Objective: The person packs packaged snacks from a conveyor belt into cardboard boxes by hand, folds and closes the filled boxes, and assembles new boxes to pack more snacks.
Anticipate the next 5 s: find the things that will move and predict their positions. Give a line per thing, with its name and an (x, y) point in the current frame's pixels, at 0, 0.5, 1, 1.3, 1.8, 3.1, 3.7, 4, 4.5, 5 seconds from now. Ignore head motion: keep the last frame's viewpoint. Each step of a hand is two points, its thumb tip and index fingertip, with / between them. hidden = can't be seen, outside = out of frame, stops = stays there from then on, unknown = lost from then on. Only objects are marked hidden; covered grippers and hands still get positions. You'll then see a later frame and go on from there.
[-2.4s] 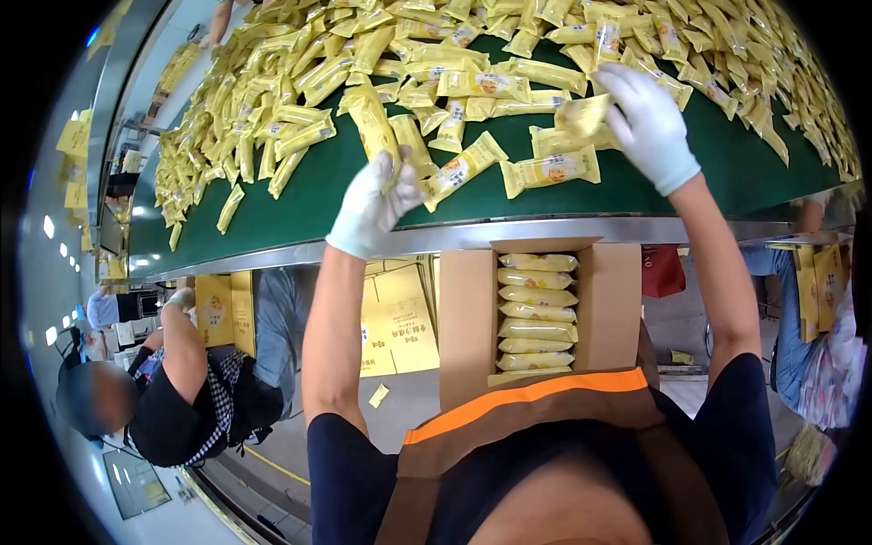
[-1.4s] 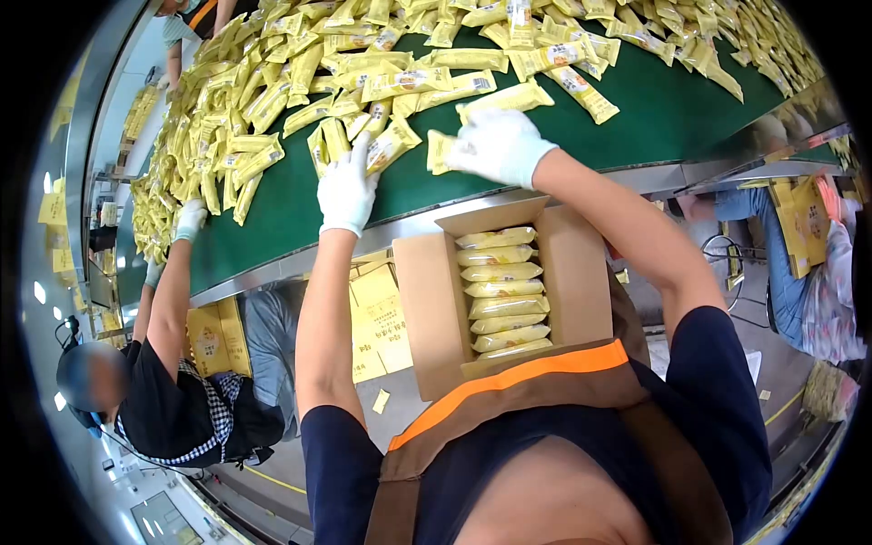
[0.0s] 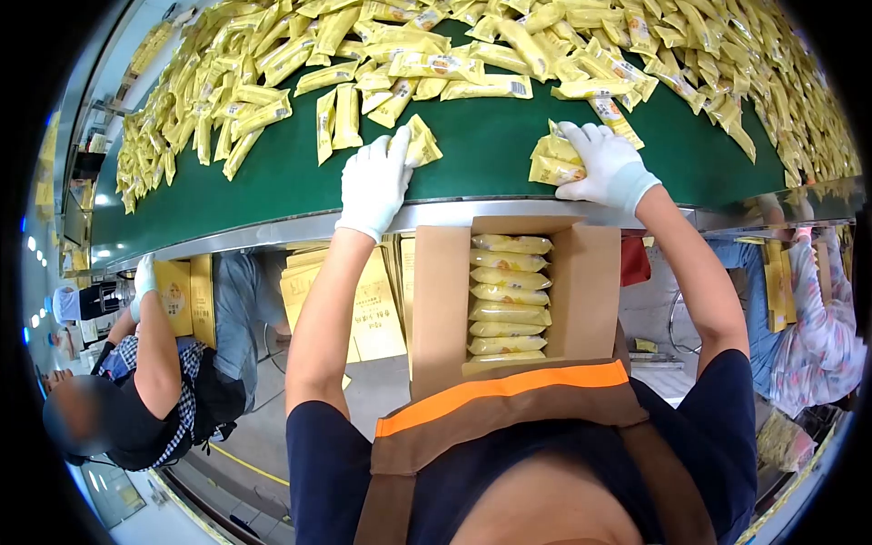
bunch of yellow snack packets: (565, 159) (561, 140) (605, 156) (605, 156) (591, 139) (572, 104) (609, 155) (630, 166) (617, 159) (636, 167)
bunch of yellow snack packets: hidden hidden hidden hidden (409, 135) (493, 105) (557, 60) (509, 104) (540, 114) (522, 56)
yellow snack packet: (406, 147) (386, 147) (650, 345) hidden hidden hidden hidden hidden hidden hidden
left hand: (410, 169)/(405, 127) (405, 170)/(387, 137) (668, 389)/(657, 279) (646, 308)/(663, 221) (410, 157)/(409, 117) (500, 115)/(482, 89) (578, 75)/(548, 31) (522, 123)/(511, 84) (542, 137)/(537, 94) (545, 74)/(512, 25)
right hand: (566, 193)/(565, 127) (557, 172)/(553, 108) (641, 350)/(659, 337) (717, 398)/(720, 385) (590, 168)/(596, 148) (567, 123)/(566, 83) (605, 179)/(612, 132) (633, 196)/(626, 144) (624, 191)/(612, 132) (634, 197)/(636, 145)

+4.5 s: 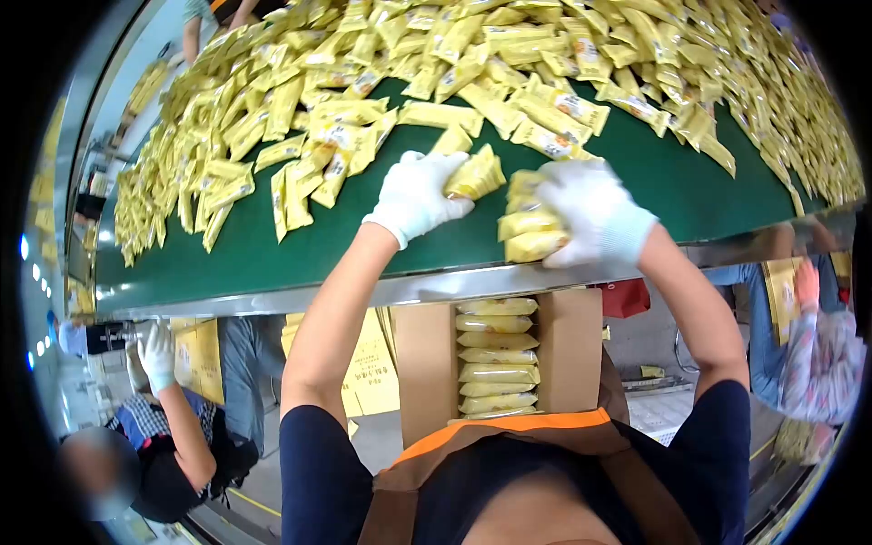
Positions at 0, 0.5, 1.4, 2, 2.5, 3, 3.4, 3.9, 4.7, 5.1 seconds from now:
bunch of yellow snack packets: (542, 218) (570, 222) (600, 216) (495, 391) (511, 404) (529, 383) (529, 378) (532, 388) (548, 377) (548, 377)
bunch of yellow snack packets: (466, 177) (444, 116) (482, 172) (502, 375) (535, 334) (550, 324) stops
yellow snack packet: hidden hidden hidden hidden hidden hidden hidden (544, 397) (703, 378) hidden
left hand: (466, 204)/(460, 156) (459, 135)/(433, 83) (482, 216)/(480, 151) (480, 436)/(523, 320) (529, 352)/(553, 320) (506, 342)/(526, 321) (292, 236)/(288, 219) (312, 242)/(298, 222) (517, 350)/(531, 303) (499, 346)/(512, 309)
right hand: (554, 253)/(537, 187) (573, 254)/(573, 195) (604, 252)/(606, 180) (507, 418)/(475, 381) (520, 429)/(491, 397) (538, 424)/(534, 403) (528, 412)/(529, 394) (534, 417)/(532, 400) (703, 387)/(705, 373) (702, 360)/(706, 339)

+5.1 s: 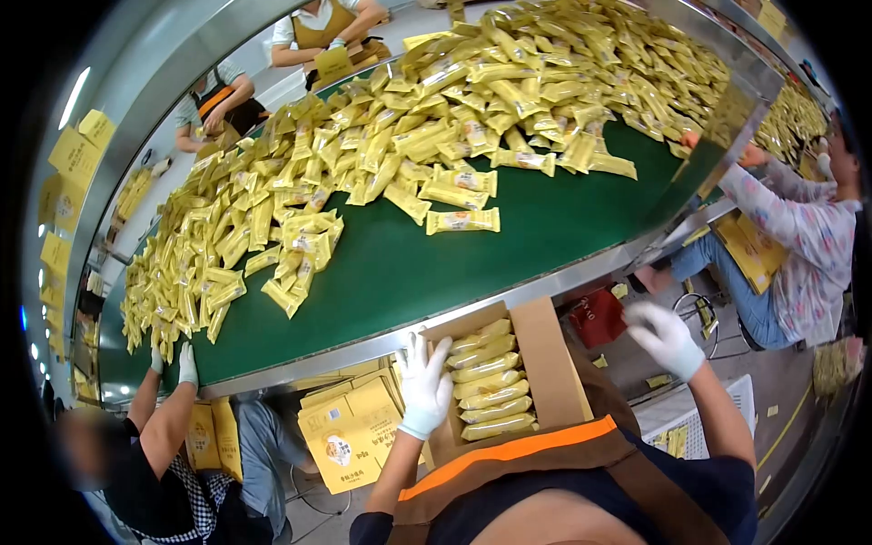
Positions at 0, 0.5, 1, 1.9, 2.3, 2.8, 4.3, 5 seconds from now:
bunch of yellow snack packets: hidden hidden hidden hidden hidden (435, 293) (395, 269) (391, 282)
bunch of yellow snack packets: hidden hidden hidden hidden hidden (462, 231) (511, 238) (564, 201)
left hand: (445, 375)/(447, 343) (294, 284)/(269, 278) (351, 264)/(323, 248) (361, 282)/(304, 265) (356, 280)/(303, 263) (429, 303)/(418, 268) (395, 284)/(387, 252) (390, 296)/(377, 271)
right hand: (633, 333)/(631, 315) (550, 54)/(543, 59) (421, 166)/(409, 143) (349, 189)/(346, 171) (385, 174)/(378, 147) (465, 253)/(446, 228) (507, 252)/(515, 230) (549, 180)/(559, 182)

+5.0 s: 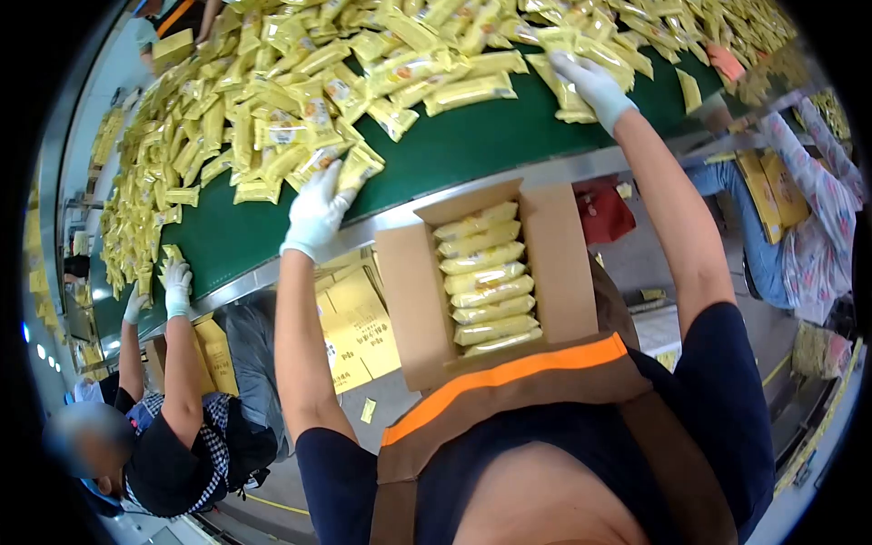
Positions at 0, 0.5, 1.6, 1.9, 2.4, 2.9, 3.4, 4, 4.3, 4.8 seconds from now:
yellow cardboard box: (488, 282) (488, 282) (488, 282) (488, 282) (488, 282) (502, 286) (343, 70) hidden hidden hidden
yellow cardboard box: hidden hidden hidden hidden hidden hidden (490, 290) (477, 261) (480, 281) (479, 286)
bunch of yellow snack packets: (352, 173) (363, 174) (325, 187) (393, 209) (498, 245) (499, 257) hidden hidden hidden hidden
bunch of yellow snack packets: (570, 84) (537, 105) (562, 105) (485, 305) (522, 339) (522, 339) hidden hidden hidden hidden
left hand: (349, 190)/(335, 162) (364, 199)/(349, 164) (283, 177)/(323, 158) (358, 204)/(393, 169) (502, 255)/(499, 210) (479, 292)/(492, 248) (410, 283)/(394, 257) (431, 280)/(410, 257) (406, 269)/(368, 255) (382, 287)/(374, 274)
right hand: (552, 57)/(564, 63) (530, 131)/(539, 90) (564, 121)/(561, 77) (492, 324)/(473, 299) (564, 305)/(551, 300) (557, 255)/(558, 259) unknown

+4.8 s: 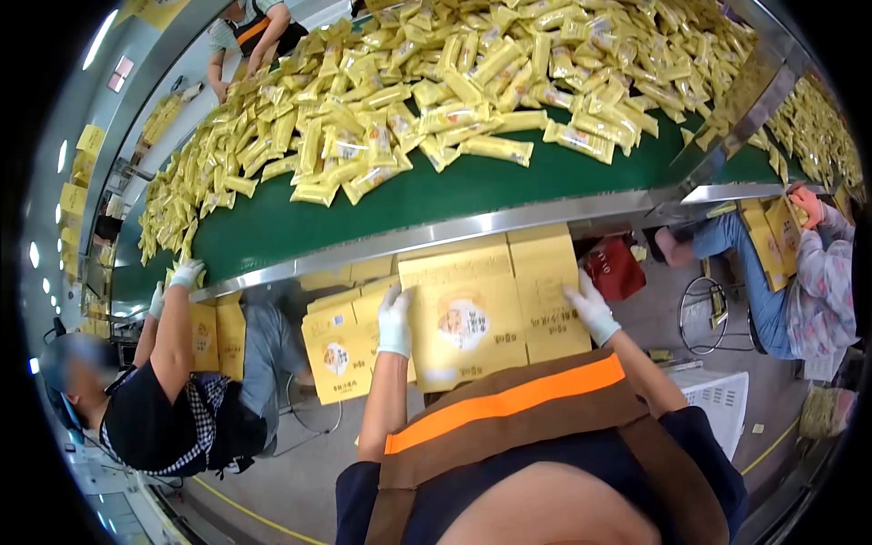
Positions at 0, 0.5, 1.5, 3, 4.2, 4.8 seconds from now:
yellow cardboard box: (490, 307) (497, 327) (520, 316) (498, 300) (512, 283) (512, 283)
left hand: (406, 289)/(401, 282) (412, 318)/(413, 295) (532, 362)/(557, 301) (470, 290)/(460, 239) (367, 168)/(341, 144) (399, 209)/(385, 173)
right hand: (564, 291)/(573, 271) (569, 292)/(569, 273) (563, 274)/(555, 231) (493, 374)/(498, 358) (518, 64)/(516, 50) (516, 105)/(522, 88)

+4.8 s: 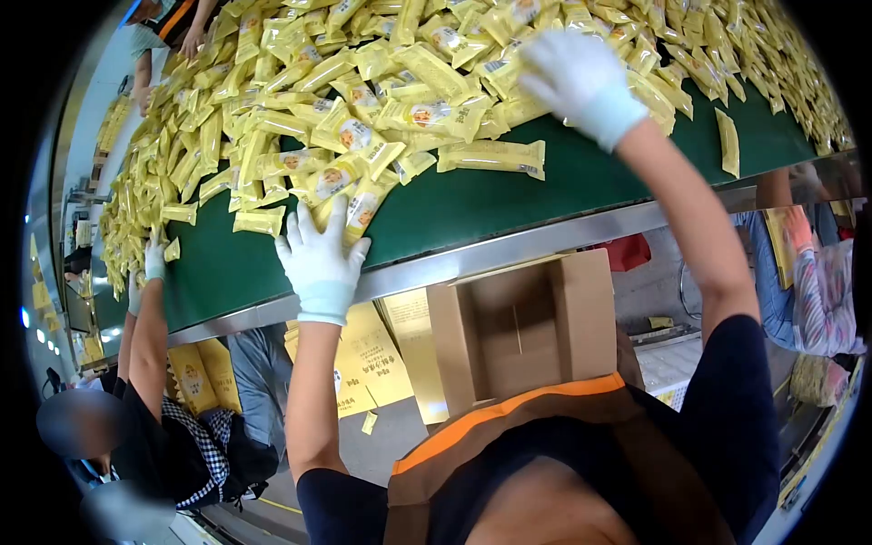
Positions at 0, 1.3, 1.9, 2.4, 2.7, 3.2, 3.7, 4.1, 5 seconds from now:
bunch of yellow snack packets: (352, 208) (362, 167) (364, 225) (365, 232) (357, 219) (365, 234) (392, 194) (389, 188) (532, 301)
bunch of yellow snack packets: (525, 75) (632, 116) (587, 172) (569, 143) (526, 126) (546, 178) (599, 161) (593, 174) (510, 372)
left hand: (364, 242)/(336, 198) (356, 177)/(351, 148) (390, 250)/(368, 207) (391, 270)/(361, 211) (372, 251)/(343, 195) (381, 266)/(346, 192) (411, 218)/(374, 138) (418, 204)/(354, 128) (535, 329)/(557, 265)
right hand: (523, 85)/(531, 56) (620, 124)/(631, 97) (598, 204)/(589, 140) (579, 179)/(576, 120) (539, 158)/(520, 102) (575, 216)/(549, 148) (609, 200)/(608, 131) (602, 209)/(589, 126) (486, 363)/(489, 338)

